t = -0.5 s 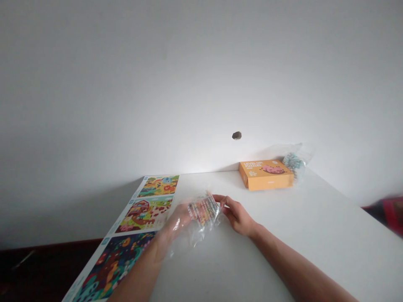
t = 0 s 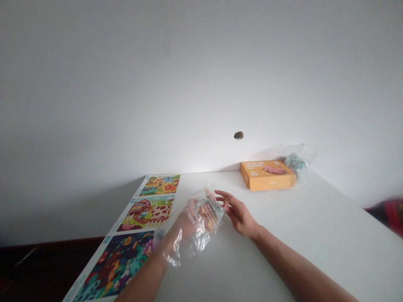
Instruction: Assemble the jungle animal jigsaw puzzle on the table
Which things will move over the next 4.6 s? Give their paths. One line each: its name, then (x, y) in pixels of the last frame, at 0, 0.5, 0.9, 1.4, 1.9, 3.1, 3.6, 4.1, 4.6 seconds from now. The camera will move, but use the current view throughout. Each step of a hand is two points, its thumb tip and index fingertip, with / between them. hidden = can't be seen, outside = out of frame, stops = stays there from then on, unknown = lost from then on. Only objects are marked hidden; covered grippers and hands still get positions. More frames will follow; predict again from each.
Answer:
clear plastic bag with printed text: (195, 223) (199, 219) (200, 218) (199, 224) (201, 223) (270, 157) (273, 161) stops
bunch of colorful jigsaw pieces: (205, 215) (206, 212) (206, 212) (207, 215) (209, 214) (200, 208) (203, 210) (216, 214) (217, 203)
right hand: (227, 208)/(225, 211) (229, 208)/(227, 211) (228, 209)/(228, 211) (229, 209)/(226, 211) (224, 207)/(223, 208) (270, 175)/(276, 165) (259, 182)/(258, 181) (221, 203)/(217, 212) (233, 197)/(229, 196)

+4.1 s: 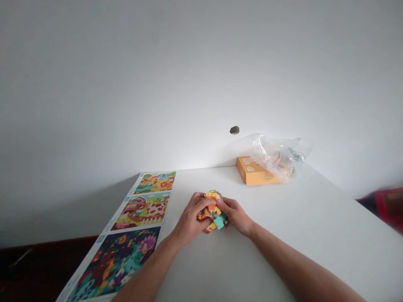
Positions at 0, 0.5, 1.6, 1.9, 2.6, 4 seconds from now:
bunch of colorful jigsaw pieces: (212, 211) (213, 200) (210, 210) (210, 210) (209, 208) (210, 205)
left hand: (208, 216)/(217, 200) (205, 205)/(198, 184) (205, 204)/(205, 190) (205, 203)/(205, 191) (210, 218)/(210, 193) (207, 218)/(209, 193)
right hand: (217, 199)/(213, 208) (229, 192)/(226, 192) (224, 203)/(221, 193) (218, 207)/(218, 190) (214, 221)/(214, 190) (218, 209)/(215, 191)

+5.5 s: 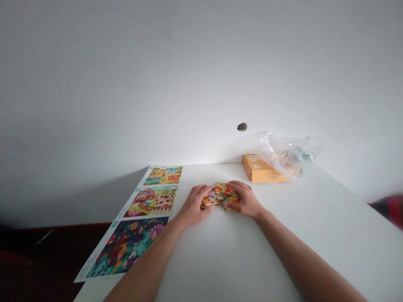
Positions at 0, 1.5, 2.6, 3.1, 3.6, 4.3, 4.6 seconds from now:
bunch of colorful jigsaw pieces: (220, 195) (221, 191) (220, 188) stops
left hand: (212, 205)/(214, 187) (203, 202)/(213, 186) (203, 196)/(203, 184) (201, 197)/(200, 182) (195, 194)/(203, 186) (208, 199)/(211, 191) (201, 193)/(198, 181)
right hand: (226, 205)/(226, 186) (225, 205)/(225, 183) (228, 203)/(230, 181) (231, 205)/(228, 182) (230, 198)/(230, 185) stops

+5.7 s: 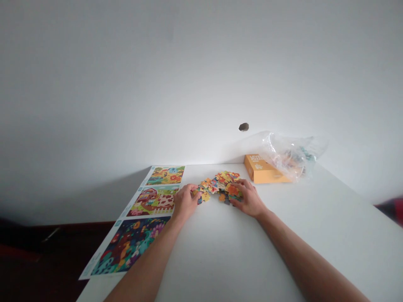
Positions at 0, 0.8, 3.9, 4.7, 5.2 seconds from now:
left hand: (198, 192)/(197, 189) (207, 198)/(206, 185) (214, 195)/(211, 184) (207, 189)/(206, 183) (197, 184)/(196, 180)
right hand: (233, 200)/(231, 185) (269, 191)/(265, 184) (256, 185)/(253, 180) (231, 193)/(233, 184) (232, 194)/(233, 186)

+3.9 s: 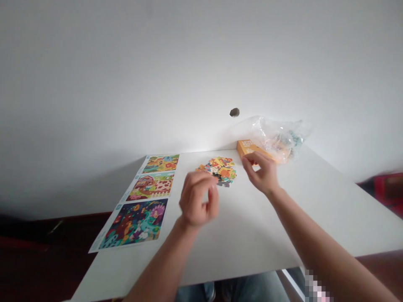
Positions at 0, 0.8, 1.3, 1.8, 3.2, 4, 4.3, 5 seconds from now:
bunch of colorful jigsaw pieces: (219, 170) (214, 166) (209, 160) stops
orange and yellow jigsaw piece: hidden (225, 174) (225, 174) (225, 174) (216, 183) (204, 170) (203, 168) (205, 174)
orange and green jigsaw piece: hidden (200, 173) (196, 168) (193, 166) (198, 165) hidden hidden hidden
left hand: (206, 176)/(203, 167) (202, 174)/(200, 169) (191, 170)/(190, 166) (191, 169)/(188, 167) (211, 179)/(212, 178) (199, 172)/(199, 176) (200, 173)/(200, 172) (199, 171)/(198, 176)
right hand: (244, 165)/(242, 162) (224, 177)/(226, 168) (225, 177)/(226, 170) (225, 178)/(227, 171) (222, 181)/(222, 175) (232, 175)/(233, 169) (230, 176)/(231, 170) (230, 175)/(230, 168)

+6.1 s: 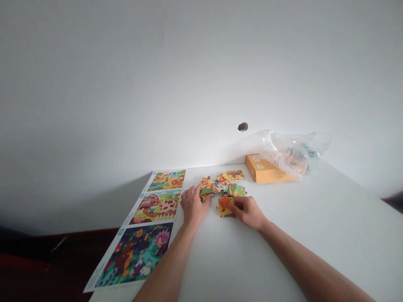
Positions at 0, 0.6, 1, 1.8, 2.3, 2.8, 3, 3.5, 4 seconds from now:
orange and yellow jigsaw piece: (225, 206) (225, 208) (227, 210) (226, 218) stops
left hand: (206, 195)/(202, 184) (218, 200)/(220, 197) (218, 199)/(220, 197) (220, 217)/(227, 202) (217, 200)/(221, 188) (216, 201)/(224, 190) (217, 202)/(224, 191) (215, 199)/(220, 187) (217, 198)/(221, 195)
right hand: (229, 206)/(238, 213) (230, 210)/(239, 215) (235, 199)/(234, 198) (236, 203)/(229, 191) (233, 207)/(225, 192) (233, 203)/(223, 195) (229, 204)/(224, 203) (233, 199)/(228, 193) (233, 198)/(229, 192)

